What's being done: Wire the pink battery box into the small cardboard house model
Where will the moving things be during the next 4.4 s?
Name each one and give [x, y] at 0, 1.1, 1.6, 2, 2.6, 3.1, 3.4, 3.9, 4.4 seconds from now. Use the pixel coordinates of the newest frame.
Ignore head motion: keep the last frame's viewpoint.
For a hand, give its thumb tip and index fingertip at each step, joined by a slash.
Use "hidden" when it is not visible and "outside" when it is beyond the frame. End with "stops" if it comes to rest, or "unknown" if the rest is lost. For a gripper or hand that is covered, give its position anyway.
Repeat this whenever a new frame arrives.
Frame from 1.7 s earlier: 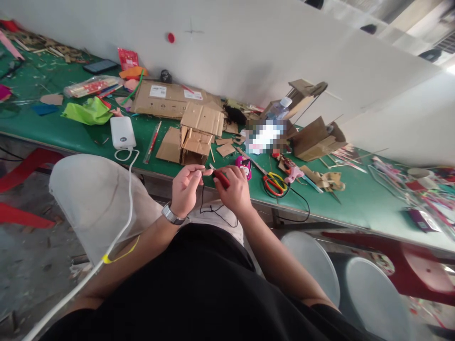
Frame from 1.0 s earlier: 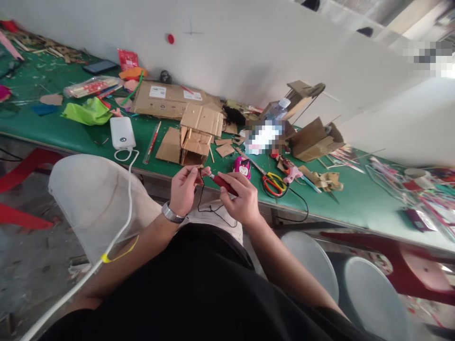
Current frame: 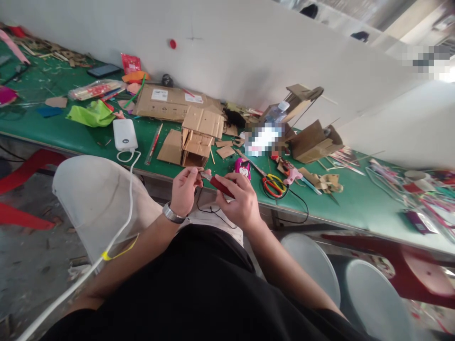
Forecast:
red utility knife: [220, 187] [221, 184] [228, 190] [220, 176] stops
thin black wire: [212, 210] [210, 210] [211, 211] [213, 210] [219, 210] [219, 210] [220, 209] stops
left hand: [197, 166]/[202, 170] [200, 168]/[203, 170] [199, 170]/[201, 167] [204, 174]/[205, 168] [210, 182]/[214, 173] [211, 185]/[216, 174] [212, 186]/[216, 175] [215, 189]/[218, 182] [217, 190]/[219, 185]
right hand: [221, 189]/[214, 177] [221, 189]/[215, 176] [228, 195]/[223, 182] [221, 181]/[218, 172] [216, 177]/[211, 175] [218, 179]/[216, 182] [222, 175]/[222, 177] [247, 161]/[247, 164] [231, 183]/[226, 173]

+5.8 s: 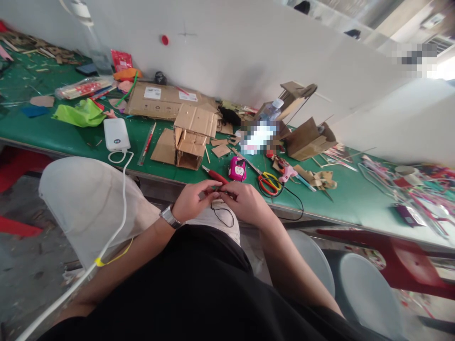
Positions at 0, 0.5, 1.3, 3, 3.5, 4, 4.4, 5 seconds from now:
thin black wire: [221, 211] [221, 210] [265, 165] [323, 176] [323, 176] [275, 203] [206, 203] [217, 205]
left hand: [219, 195]/[221, 185] [215, 186]/[214, 179] [202, 173]/[203, 172] [202, 173]/[198, 167] [196, 168]/[196, 167] [200, 171]/[202, 169] [205, 178]/[205, 173] [206, 185]/[215, 177]
right hand: [220, 194]/[217, 197] [223, 188]/[216, 189] [348, 155]/[331, 153] unknown

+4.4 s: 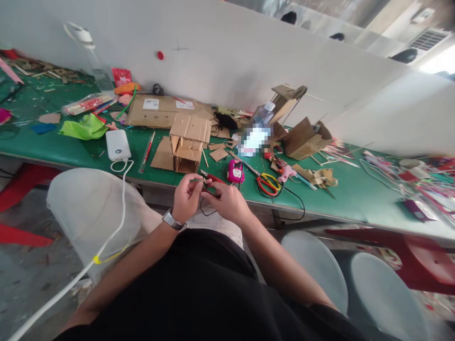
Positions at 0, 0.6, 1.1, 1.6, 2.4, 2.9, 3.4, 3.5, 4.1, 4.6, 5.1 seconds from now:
thin black wire: [205, 207] [215, 208] [213, 209] [213, 210] [215, 209] [220, 212] [220, 217] [219, 219] [214, 212] stops
left hand: [202, 182]/[202, 177] [203, 189]/[212, 181] [207, 191]/[211, 186] [207, 188]/[208, 183] [206, 183]/[204, 179] [209, 189]/[209, 189] stops
right hand: [204, 193]/[204, 187] [210, 188]/[211, 195] [210, 191]/[211, 200] [212, 191]/[215, 200] [216, 184]/[214, 193] [210, 189]/[211, 195] [215, 189]/[210, 180] [217, 188]/[211, 179] [209, 191]/[207, 187] [213, 189]/[210, 190] [213, 190]/[211, 190]

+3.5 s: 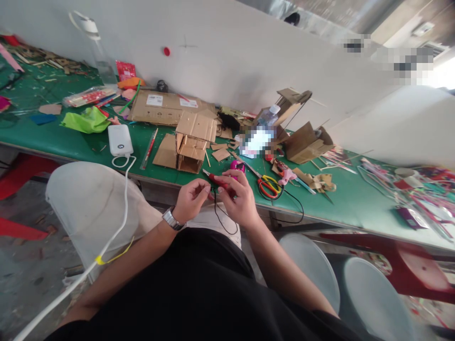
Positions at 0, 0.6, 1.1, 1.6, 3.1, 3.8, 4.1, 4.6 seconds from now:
thin black wire: [221, 219] [216, 212] [218, 213] [216, 213] [215, 212] stops
right hand: [221, 188]/[214, 179] [212, 190]/[210, 187] [216, 189]/[213, 190] [216, 189]/[214, 190] [216, 190]/[215, 191] [214, 191]/[211, 187] [211, 191]/[210, 190] [213, 191]/[212, 191]

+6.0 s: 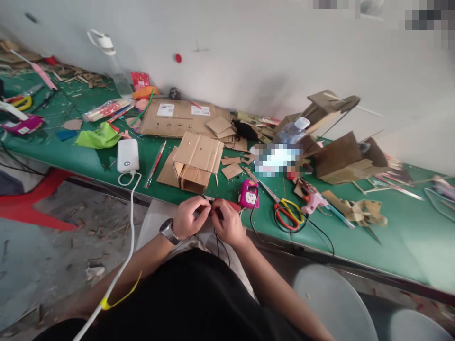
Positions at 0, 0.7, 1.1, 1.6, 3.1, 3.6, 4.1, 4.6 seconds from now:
thin black wire: [220, 246] [213, 233] [217, 236] [212, 239] [206, 220] [207, 224] [259, 192] [289, 208]
small cardboard house model: [197, 162] [197, 162] [197, 162] [197, 162] [197, 162] [197, 162] [208, 168] [219, 177]
left hand: [209, 208]/[210, 209] [203, 198]/[211, 199] [203, 200]/[210, 203] [204, 201]/[209, 202] [204, 198]/[207, 197] [199, 193]/[201, 190] [209, 200]/[209, 202] [191, 188]/[195, 187]
right hand: [214, 212]/[212, 212] [214, 208]/[212, 207] [214, 206]/[213, 207] [215, 214]/[215, 214] [215, 203]/[213, 209] [215, 198]/[213, 201] [308, 144]/[277, 142] [349, 162]/[292, 160]

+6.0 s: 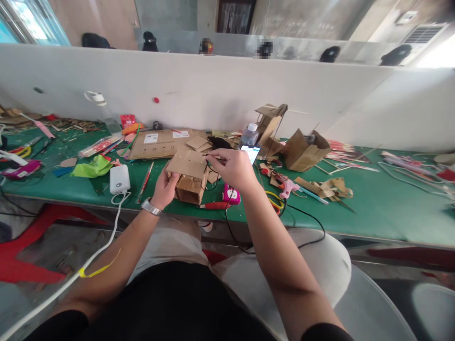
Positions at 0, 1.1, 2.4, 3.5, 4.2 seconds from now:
thin black wire: [210, 177] [201, 162] [205, 166] [202, 168] [200, 169]
left hand: [177, 172]/[179, 160] [193, 174]/[194, 172] [203, 180]/[206, 174] [200, 184]/[201, 173] [199, 186]/[195, 184]
right hand: [208, 157]/[205, 158] [203, 161]/[197, 159] [207, 167]/[201, 166] [203, 168]/[199, 168] [206, 170]/[198, 172]

